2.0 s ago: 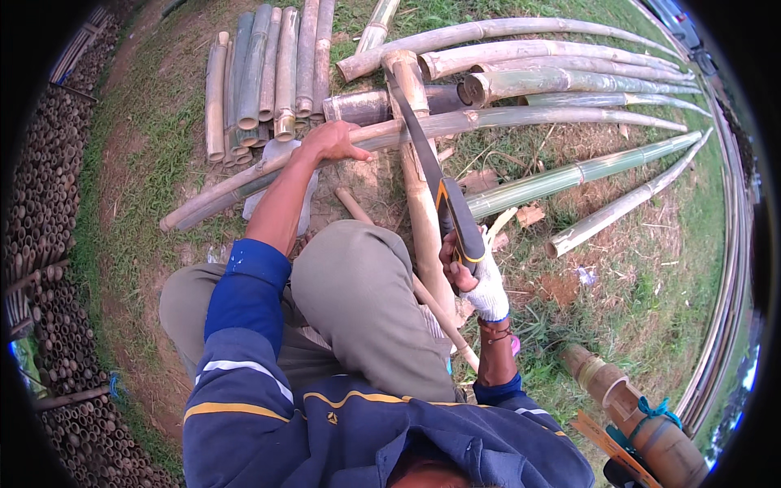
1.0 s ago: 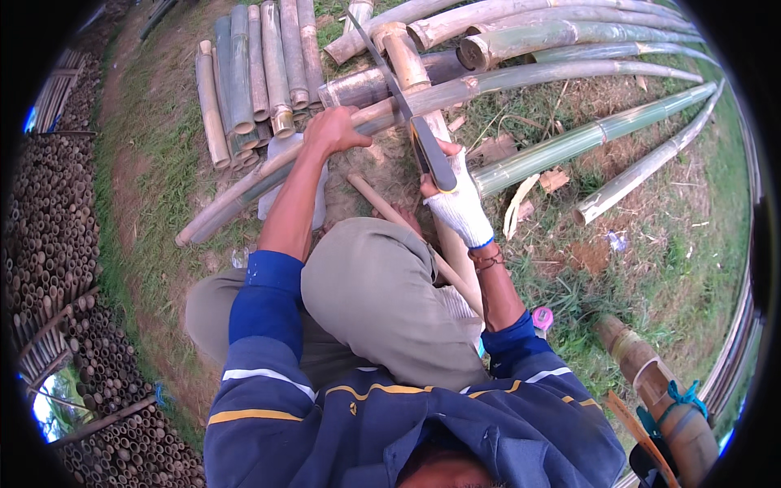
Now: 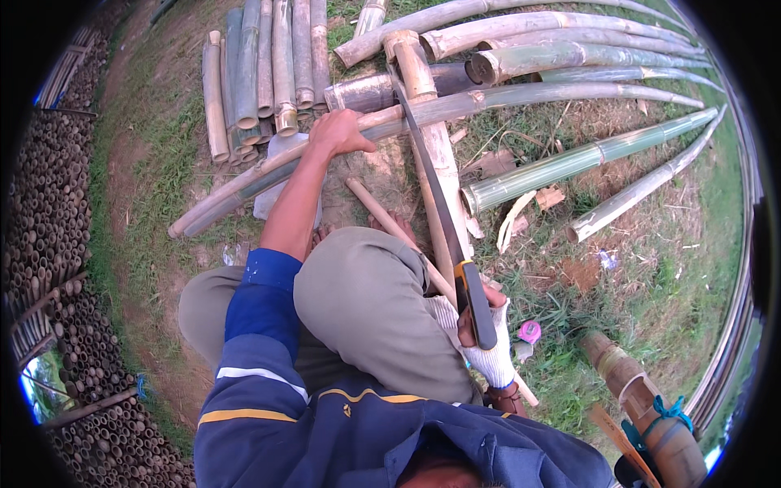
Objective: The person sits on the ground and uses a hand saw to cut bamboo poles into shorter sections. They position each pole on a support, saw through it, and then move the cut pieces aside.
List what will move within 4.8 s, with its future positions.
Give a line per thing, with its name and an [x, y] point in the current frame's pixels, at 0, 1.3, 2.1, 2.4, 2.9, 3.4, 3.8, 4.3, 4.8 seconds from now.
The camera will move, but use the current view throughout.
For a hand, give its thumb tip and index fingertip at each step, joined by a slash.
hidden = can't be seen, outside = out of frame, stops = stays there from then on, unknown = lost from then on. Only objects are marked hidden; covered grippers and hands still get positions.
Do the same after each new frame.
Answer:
hand saw with black and orange handle: [449, 232] [425, 165] [447, 224] [413, 111] [427, 162] [448, 221] [438, 207] [422, 153] [427, 130]
thin brown bamboo stick: [271, 165] [291, 144] stops
left hand: [368, 152]/[360, 121] [379, 146]/[372, 119] [381, 144]/[374, 117] [386, 141]/[380, 112] [385, 143]/[376, 112] [383, 142]/[376, 117] [381, 143]/[375, 116] [381, 143]/[375, 117] [389, 142]/[382, 117]
right hand: [456, 309]/[472, 273] [434, 219]/[447, 181] [458, 305]/[469, 269] [426, 184]/[435, 149] [442, 233]/[454, 196] [458, 293]/[471, 259] [450, 274]/[462, 237] [434, 232]/[447, 199] [437, 207]/[448, 176]

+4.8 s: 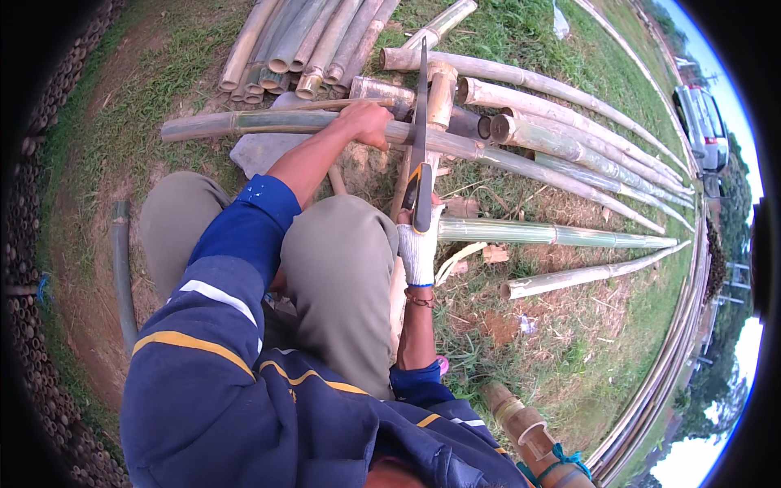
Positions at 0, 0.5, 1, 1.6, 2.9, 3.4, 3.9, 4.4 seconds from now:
hand saw with black and orange handle: [419, 152] [414, 173] [401, 214] [402, 213] [409, 177] [401, 212] [394, 255] [392, 263]
long grey-green bamboo pole: [454, 145] [448, 144] [432, 140] [437, 141] [450, 144] stops
right hand: [398, 220]/[417, 198] [402, 244]/[420, 223] [395, 287]/[416, 267] [388, 288]/[407, 265] [393, 248]/[410, 225] [389, 279]/[410, 252] [379, 324]/[403, 292] [374, 331]/[398, 298]

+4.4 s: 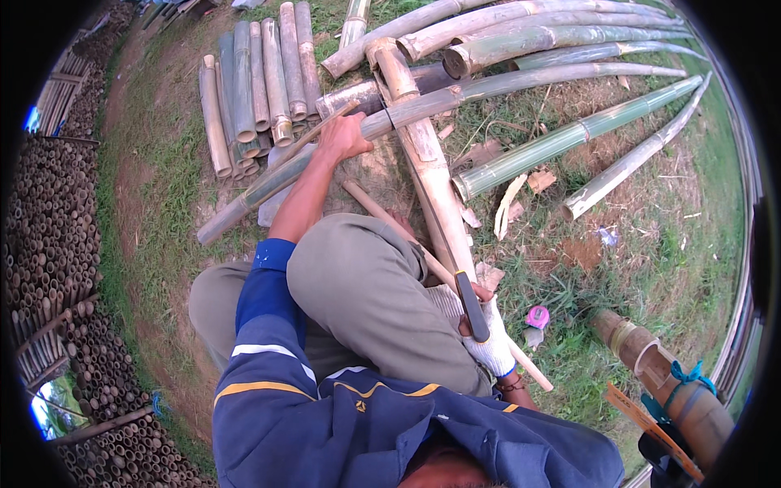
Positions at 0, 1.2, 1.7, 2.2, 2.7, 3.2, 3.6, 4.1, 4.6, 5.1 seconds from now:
hand saw with black and orange handle: [444, 242] [437, 224] [428, 197] [432, 201] [421, 167] [438, 177] [445, 193] [628, 238] [587, 245] [580, 249]
long grey-green bamboo pole: [433, 102] [439, 103] [513, 82] [513, 82] [513, 82] [513, 82] [513, 82] [513, 82] [513, 82] [494, 87]
short green bamboo section: hidden hidden [286, 179] [247, 121] [216, 116] stops
left hand: [367, 149]/[362, 123] [371, 152]/[365, 121] [359, 151]/[355, 120] [311, 158]/[326, 141] [227, 151]/[240, 141] [211, 145]/[211, 140] [240, 173]/[231, 173] [240, 148]/[235, 145] [395, 132]/[392, 101] [370, 141]/[365, 115]
right hand: [454, 313]/[464, 273] [453, 305]/[460, 263] [446, 266]/[452, 234] [445, 263]/[454, 232] [451, 249]/[450, 230] [469, 252]/[462, 241] [469, 257]/[474, 232] [609, 302]/[622, 297] [527, 268]/[543, 256] [453, 308]/[462, 286]

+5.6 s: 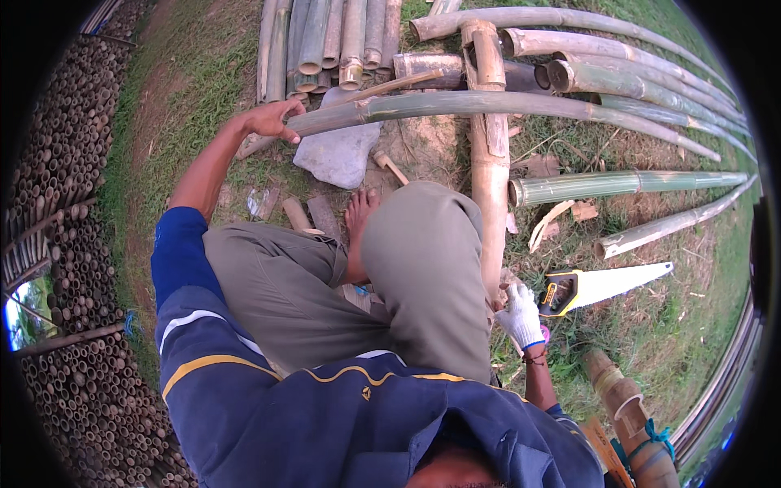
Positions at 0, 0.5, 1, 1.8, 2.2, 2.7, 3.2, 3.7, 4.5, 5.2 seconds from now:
hand saw with black and orange handle: [596, 285] [596, 285] [596, 285] [596, 285] [596, 285] [596, 285] [596, 285] [596, 285] [598, 286] [625, 310]
long grey-green bamboo pole: [500, 102] [465, 102] [476, 104] [512, 107] [520, 108] [526, 103] [486, 105] [493, 103] [518, 103] [515, 102]
pale tan bamboo stick: [397, 173] [411, 182] [405, 171] [436, 97] [438, 96] [389, 102] [323, 122] [301, 137] [341, 125] [335, 127]
left hand: [299, 142]/[306, 116] [276, 128]/[273, 117] [340, 72]/[347, 77] [367, 107]/[349, 97] [366, 124]/[359, 94] [287, 144]/[291, 114] [241, 166]/[244, 139] [423, 130]/[429, 93] [453, 123]/[450, 98] [457, 126]/[454, 93]
right hand: [501, 300]/[504, 286] [522, 306]/[520, 295] [553, 227]/[537, 203] [490, 108]/[490, 93] [491, 112]/[491, 94] [457, 110]/[452, 94] [399, 116]/[390, 104] [428, 120]/[424, 101] [542, 283]/[561, 282] [589, 310]/[614, 306]

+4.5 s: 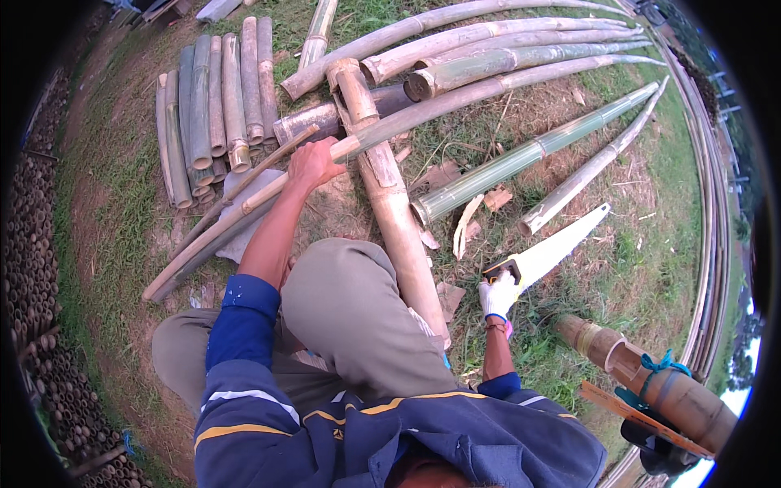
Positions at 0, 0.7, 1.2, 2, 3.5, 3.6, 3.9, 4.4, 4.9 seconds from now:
hand saw with black and orange handle: [541, 257] [564, 275] [370, 182] [375, 194] [338, 152] [336, 145] [387, 233] [359, 201] [367, 181]
long grey-green bamboo pole: [397, 124] [394, 124] [385, 129] [383, 129] [387, 132] [386, 131] [379, 136] [385, 130] [387, 128]
pale tan bamboo stick: [242, 210] [237, 214] [231, 219] [231, 217] [234, 213] [235, 212] [232, 215] [227, 183] [227, 189]
right hand: [486, 279]/[504, 270] [527, 291]/[551, 276] [407, 251]/[402, 226] [406, 248]/[404, 238] [376, 216]/[381, 174] [367, 196]/[371, 154] [418, 310]/[429, 273] [385, 255]/[394, 215] [402, 234]/[406, 197]

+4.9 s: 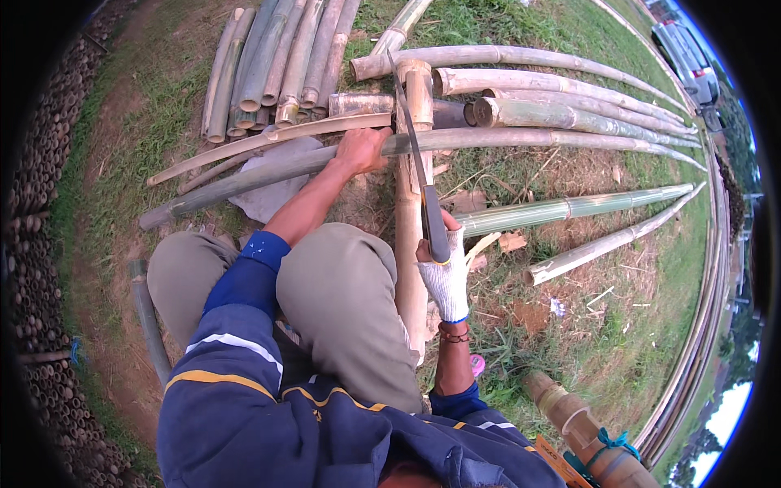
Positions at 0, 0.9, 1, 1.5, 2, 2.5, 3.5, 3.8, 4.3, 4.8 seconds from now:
hand saw with black and orange handle: [423, 181] [418, 232] [425, 267] [425, 244] [416, 203] [414, 178] [417, 203] [423, 206] [425, 217] [428, 223]
right hand: [420, 244]/[436, 210] [412, 306]/[432, 272] [419, 340]/[440, 312] [420, 322]/[440, 288] [412, 265]/[430, 231] [407, 242]/[425, 207] [408, 266]/[429, 230] [418, 267]/[438, 234] [414, 282]/[434, 248] [416, 282]/[439, 249]

